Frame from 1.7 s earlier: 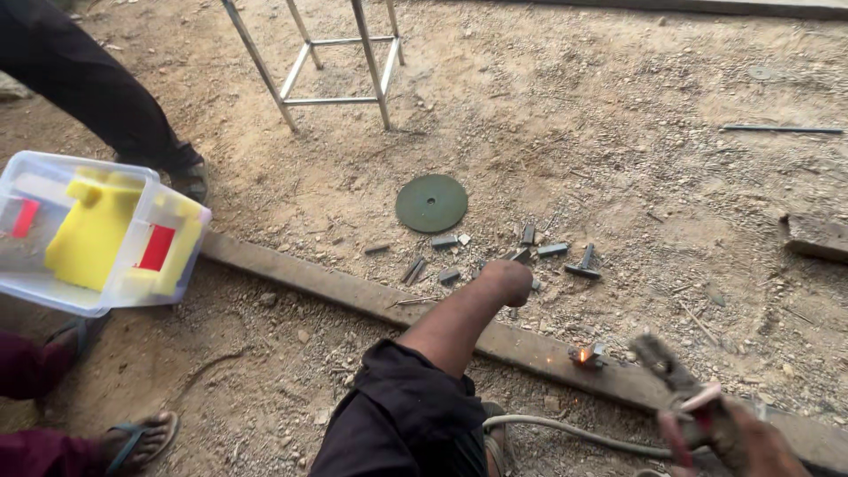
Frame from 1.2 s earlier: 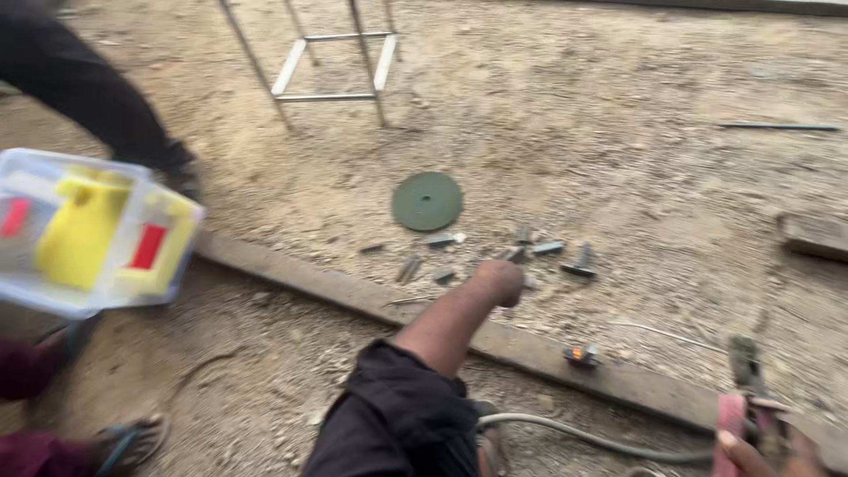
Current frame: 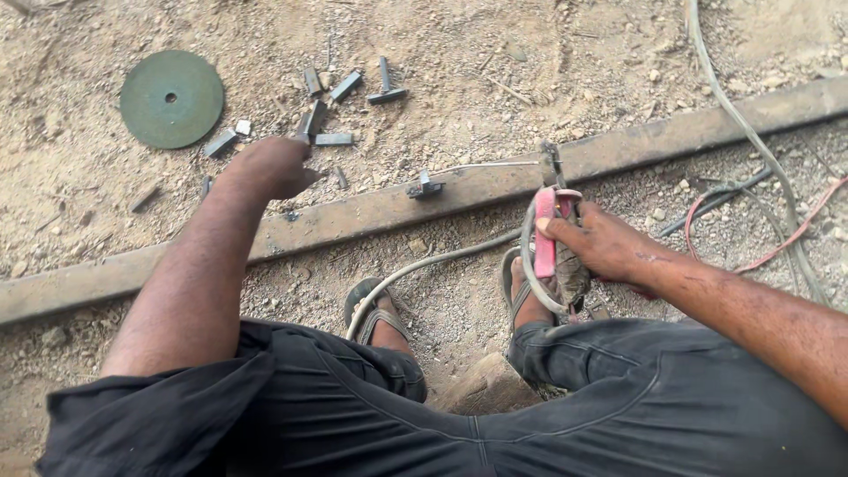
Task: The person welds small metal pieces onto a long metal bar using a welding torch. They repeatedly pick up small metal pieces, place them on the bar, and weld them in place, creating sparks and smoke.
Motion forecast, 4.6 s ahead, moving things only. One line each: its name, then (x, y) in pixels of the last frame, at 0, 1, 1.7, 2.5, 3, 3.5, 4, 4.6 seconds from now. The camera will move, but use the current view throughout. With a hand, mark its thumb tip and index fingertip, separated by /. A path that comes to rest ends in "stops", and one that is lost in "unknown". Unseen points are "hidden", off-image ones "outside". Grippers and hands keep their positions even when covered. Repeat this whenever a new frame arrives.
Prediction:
red-handled welding electrode holder: (558, 223) (541, 221) (539, 222) (536, 225) (536, 225) (535, 226) (553, 186) (486, 210)
left hand: (318, 180)/(305, 162) (310, 180)/(294, 159) (310, 181)/(292, 159) (308, 180)/(292, 158) (312, 183)/(295, 162) (310, 183)/(297, 158) (317, 182)/(301, 164) (314, 189)/(302, 179)
right hand: (541, 226)/(571, 222) (524, 230)/(567, 225) (523, 234)/(547, 231) (522, 239)/(558, 224) (521, 240)/(561, 225) (520, 239)/(556, 222) (533, 216)/(574, 175) (496, 283)/(509, 187)

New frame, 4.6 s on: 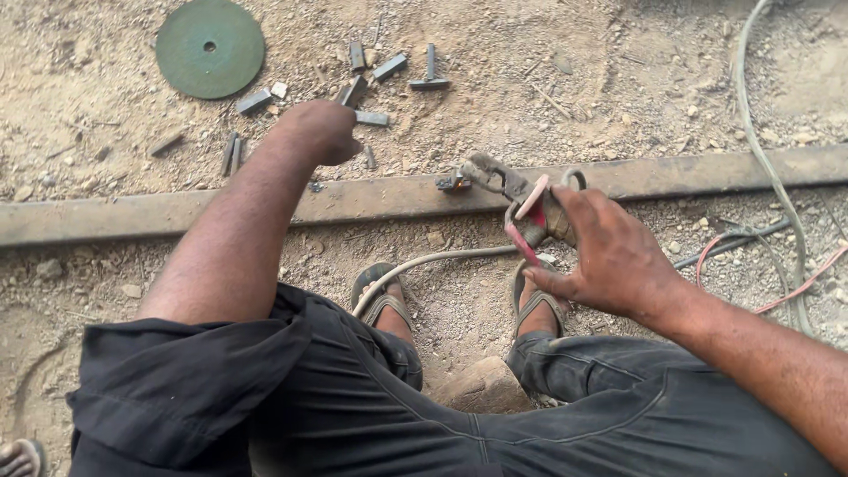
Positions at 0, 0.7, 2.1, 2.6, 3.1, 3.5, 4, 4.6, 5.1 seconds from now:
red-handled welding electrode holder: (535, 207) (503, 268) (506, 273) (513, 273) (513, 270) (510, 269) (518, 263) (612, 170) (629, 167)
left hand: (353, 151)/(341, 139) (359, 145)/(354, 145) (362, 154)/(357, 147) (363, 151)/(358, 147) (360, 159)/(355, 151) (357, 161)/(354, 151) (355, 161)/(351, 151) (396, 175)/(389, 161) (435, 177)/(437, 177)
right hand: (532, 279)/(562, 188) (527, 326)/(495, 253) (528, 332)/(496, 256) (540, 329)/(508, 259) (539, 330)/(501, 256) (545, 331)/(497, 255) (530, 308)/(515, 244) (580, 218)/(648, 153) (598, 206)/(663, 158)

